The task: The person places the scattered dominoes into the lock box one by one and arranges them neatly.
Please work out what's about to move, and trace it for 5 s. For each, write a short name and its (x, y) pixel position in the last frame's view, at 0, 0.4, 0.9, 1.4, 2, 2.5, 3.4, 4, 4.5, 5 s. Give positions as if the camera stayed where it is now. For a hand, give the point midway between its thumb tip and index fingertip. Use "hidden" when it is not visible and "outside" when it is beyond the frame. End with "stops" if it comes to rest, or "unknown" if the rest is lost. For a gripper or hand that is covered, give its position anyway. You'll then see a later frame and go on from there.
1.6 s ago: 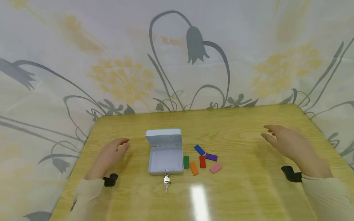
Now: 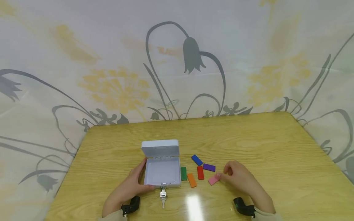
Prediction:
pink domino: (214, 179) (214, 180) (214, 180) (212, 180) (212, 179) (200, 174) (185, 167) (172, 166) (164, 168) (158, 166)
right hand: (221, 173) (219, 176) (217, 177) (212, 181) (212, 181) (201, 175) (186, 168) (173, 167) (166, 169) (160, 167)

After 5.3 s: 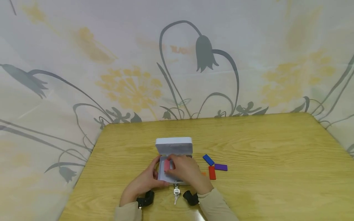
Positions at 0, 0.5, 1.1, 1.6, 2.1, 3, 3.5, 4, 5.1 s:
right hand: (169, 165) (167, 166) (167, 168) (167, 169) (167, 169) (166, 169) (168, 167) (174, 167) (194, 162)

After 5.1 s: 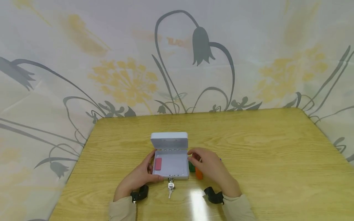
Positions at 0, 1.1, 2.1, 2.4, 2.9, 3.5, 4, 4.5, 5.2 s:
purple domino: (215, 161) (215, 161) (213, 160) (214, 159) (216, 157) (217, 156) (218, 155) (219, 155) (212, 151)
right hand: (189, 157) (213, 150) (214, 156) (212, 157) (215, 154) (215, 153) (218, 154) (220, 155) (212, 153)

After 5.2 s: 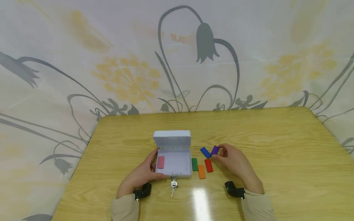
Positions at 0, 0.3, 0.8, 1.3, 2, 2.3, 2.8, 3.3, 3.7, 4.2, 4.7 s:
purple domino: (215, 150) (209, 150) (202, 150) (190, 154) (182, 154) (178, 152) (174, 154) (172, 154) (171, 153) (169, 154) (166, 156)
right hand: (215, 152) (210, 152) (203, 153) (191, 155) (183, 155) (180, 154) (175, 155) (173, 155) (172, 155) (170, 156) (168, 157)

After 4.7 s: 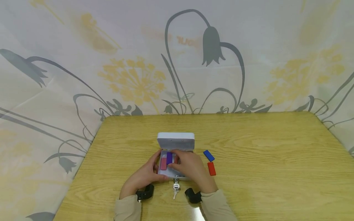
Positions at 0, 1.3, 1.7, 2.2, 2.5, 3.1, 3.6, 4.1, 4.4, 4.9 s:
right hand: (171, 159) (173, 163) (173, 164) (172, 164) (171, 164) (170, 161) (175, 160) (180, 158) (183, 159) (189, 158)

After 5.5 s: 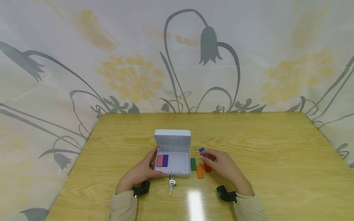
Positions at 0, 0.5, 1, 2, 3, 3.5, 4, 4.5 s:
red domino: (207, 168) (207, 168) (207, 165) (207, 163) (206, 159) (201, 159) (197, 157) (194, 156)
right hand: (202, 156) (208, 159) (205, 165) (206, 163) (204, 160) (201, 159) (196, 157) (193, 156)

